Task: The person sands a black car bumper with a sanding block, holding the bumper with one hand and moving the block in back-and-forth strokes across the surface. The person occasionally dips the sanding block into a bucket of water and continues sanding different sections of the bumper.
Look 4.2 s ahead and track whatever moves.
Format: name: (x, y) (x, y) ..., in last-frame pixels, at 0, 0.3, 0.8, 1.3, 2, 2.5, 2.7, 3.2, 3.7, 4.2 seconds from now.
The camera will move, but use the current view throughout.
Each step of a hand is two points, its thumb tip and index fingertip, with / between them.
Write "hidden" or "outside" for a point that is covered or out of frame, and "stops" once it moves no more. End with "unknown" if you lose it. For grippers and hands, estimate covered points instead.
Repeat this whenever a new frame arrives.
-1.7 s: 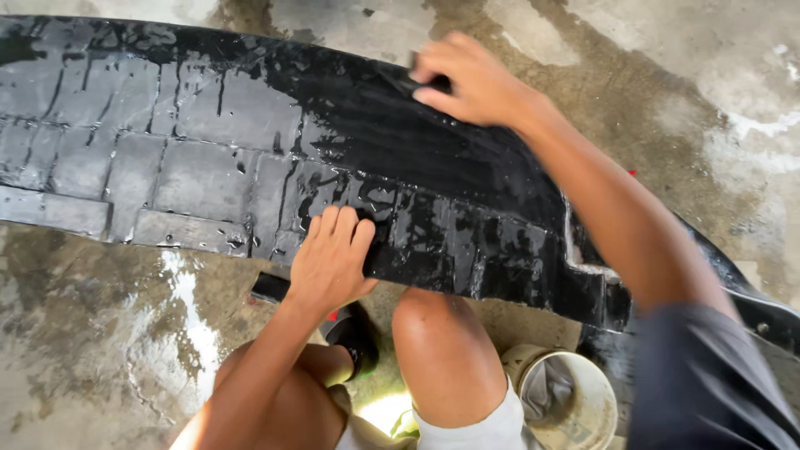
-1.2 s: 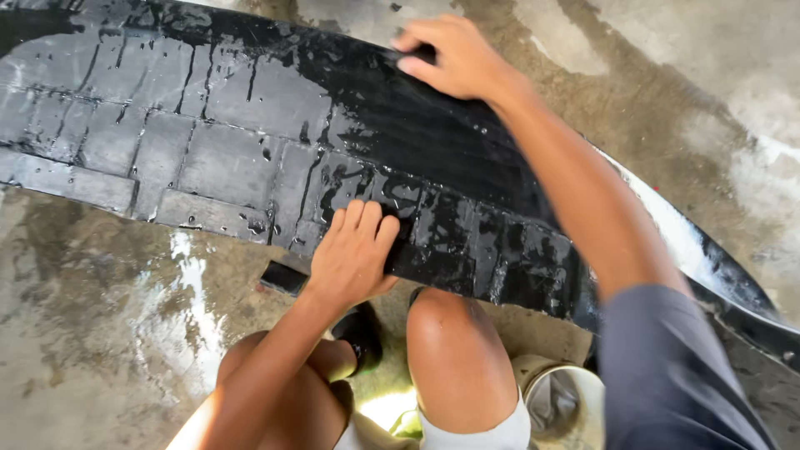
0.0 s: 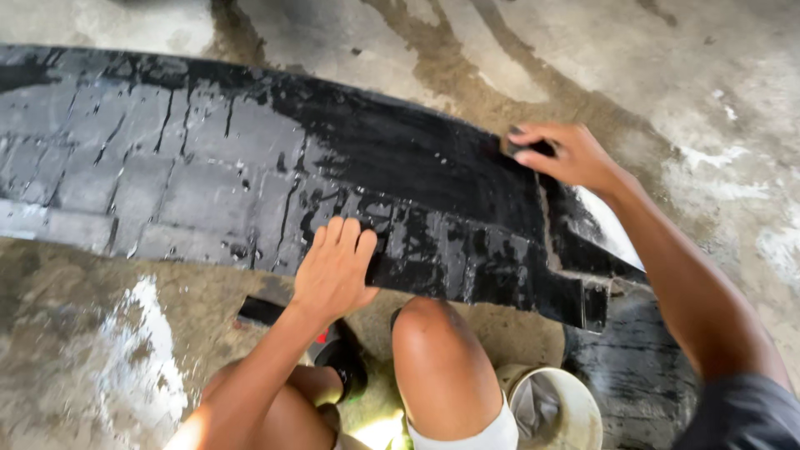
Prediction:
black sanding block: (528, 146) (304, 82) (484, 145) (478, 139) (487, 156) (311, 112) (502, 174) (341, 133) (350, 155) (492, 185)
left hand: (373, 283)/(367, 247) (365, 271)/(354, 240) (385, 289)/(381, 243) (378, 293)/(378, 249) (380, 283)/(371, 255) (363, 291)/(364, 253) (380, 281)/(369, 259) (362, 286)/(362, 247) (379, 287)/(376, 242) (388, 287)/(387, 241)
right hand: (515, 158)/(509, 138) (277, 96)/(267, 68) (473, 163)/(464, 139) (470, 155)/(460, 132) (476, 175)/(466, 150) (294, 135)/(281, 109) (494, 195)/(479, 176) (337, 161)/(327, 138) (338, 173)/(327, 152) (485, 207)/(473, 186)

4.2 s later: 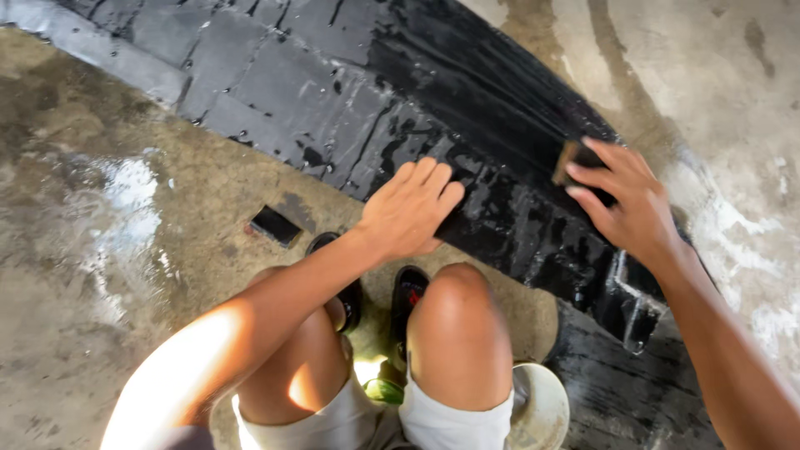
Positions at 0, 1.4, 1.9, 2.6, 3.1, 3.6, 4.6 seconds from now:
black sanding block: (582, 171) (495, 386) (595, 424) (498, 378) outside (549, 340) (534, 381)
pale lilac rag: (529, 392) (529, 392) (529, 392) (561, 397) (587, 401) (533, 327) (499, 301)
left hand: (430, 239)/(450, 193) (402, 218)/(423, 185) (417, 232)/(428, 196) (390, 216)/(405, 194) (377, 215)/(401, 188) (378, 218)/(398, 191) (361, 217)/(380, 197)
right hand: (563, 192)/(561, 166) (475, 386)/(494, 377) (580, 404)/(602, 413) (481, 365)/(485, 364) outside/(610, 420) (552, 338)/(550, 320) (542, 385)/(536, 367)

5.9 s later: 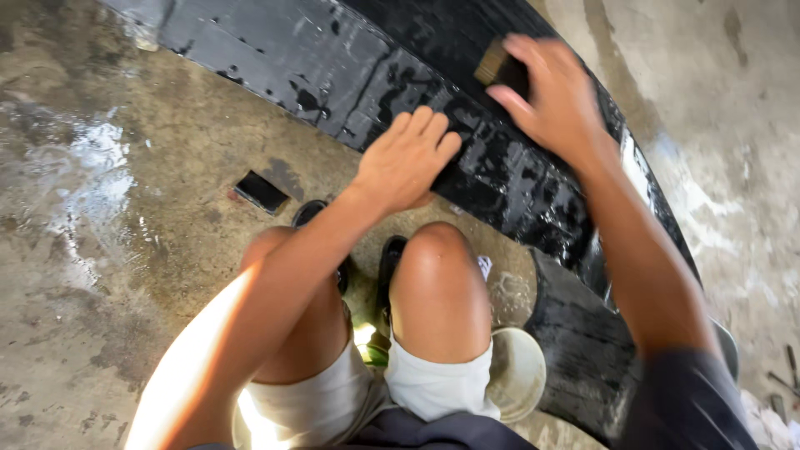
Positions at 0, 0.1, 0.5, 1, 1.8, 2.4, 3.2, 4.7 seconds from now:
black sanding block: (504, 70) (431, 22) (545, 124) (493, 82) (404, 10) outside outside outside
left hand: (427, 189)/(445, 147) (425, 188)/(443, 146) (435, 206)/(453, 156) (422, 203)/(441, 157) (426, 203)/(444, 164) (420, 195)/(438, 167) (423, 196)/(436, 169) (419, 210)/(439, 170)
right hand: (487, 96)/(504, 46) (422, 45)/outside (525, 140)/(521, 97) unknown

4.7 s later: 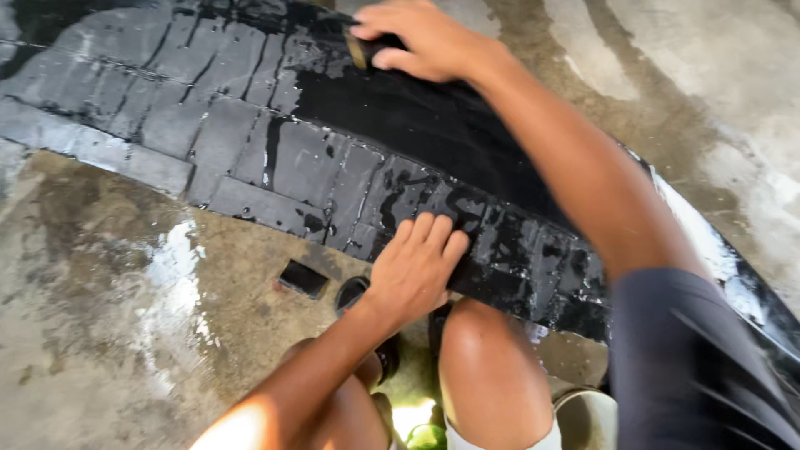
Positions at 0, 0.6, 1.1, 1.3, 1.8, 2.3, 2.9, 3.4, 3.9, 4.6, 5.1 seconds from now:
black sanding block: (372, 49) (362, 35) (637, 157) (436, 65) (667, 191) (377, 96) (314, 91) (601, 202) (463, 148) (403, 110) (336, 84)
left hand: (446, 285)/(456, 245) (438, 263)/(453, 233) (441, 283)/(456, 241) (432, 262)/(445, 237) (437, 265)/(452, 231) (425, 261)/(441, 227) (439, 245)/(445, 227) (452, 254)/(463, 236) (441, 252)/(454, 232) (440, 254)/(451, 234) (459, 249)/(461, 236)
right hand: (366, 68)/(346, 29) (339, 61)/(321, 14) (616, 185)/(603, 145) (409, 83)/(400, 35) (640, 215)/(630, 168) (370, 118)/(345, 78) (303, 108)/(264, 71) (600, 219)/(573, 193) (465, 160)/(434, 129) (401, 125)/(372, 89) (331, 99)/(305, 63)

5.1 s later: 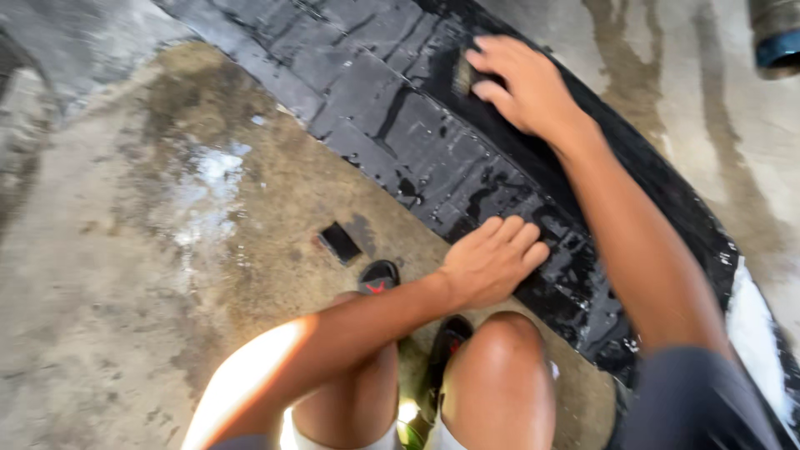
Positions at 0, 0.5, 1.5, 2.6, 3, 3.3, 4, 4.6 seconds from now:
black sanding block: (478, 75) (701, 279) (558, 91) (544, 84) (608, 128) (499, 29) (450, 8) (578, 109)
left hand: (524, 265)/(531, 255) (526, 271)/(537, 261) (522, 273)/(527, 264) (521, 277)/(532, 266) (534, 281)/(540, 272) (523, 273)/(531, 264) (516, 277)/(528, 268) (525, 278)/(532, 269)
right hand: (467, 87)/(460, 48) (682, 300)/(677, 252) (547, 105)/(546, 64) (542, 100)/(534, 63) (597, 145)/(596, 104) (482, 49)/(478, 10) (435, 26)/outside (574, 127)/(569, 87)

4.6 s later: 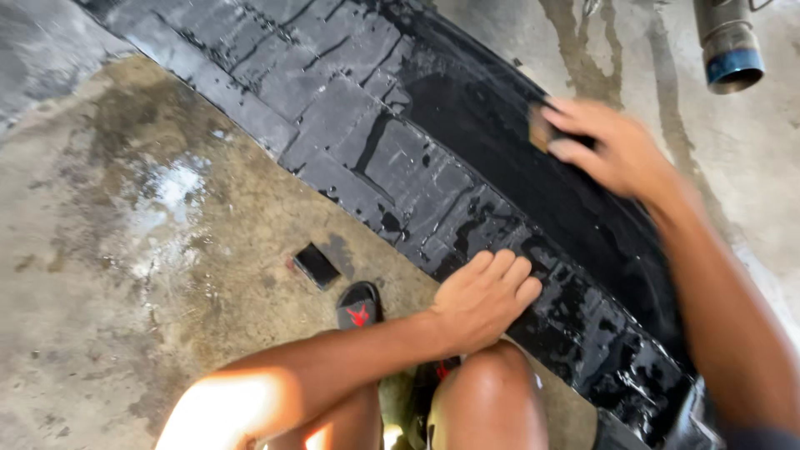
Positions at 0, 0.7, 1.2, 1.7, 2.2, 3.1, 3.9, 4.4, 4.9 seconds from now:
black sanding block: (555, 130) (658, 236) (571, 189) (471, 121) (666, 303) outside (693, 302) outside (740, 359)
left hand: (510, 302)/(517, 292) (511, 299)/(516, 291) (477, 285)/(497, 272) (470, 279)/(487, 266) (467, 274)/(488, 256) (467, 259)/(467, 245) (439, 258)/(453, 237) (456, 265)/(460, 243) (448, 253)/(467, 239)
right hand: (552, 148)/(545, 109) (644, 256)/(644, 214) (561, 206)/(560, 165) (456, 137)/(459, 89) (647, 317)/(653, 275) outside/(782, 421) (679, 321)/(697, 287) outside/(784, 423) (735, 365)/(735, 330)

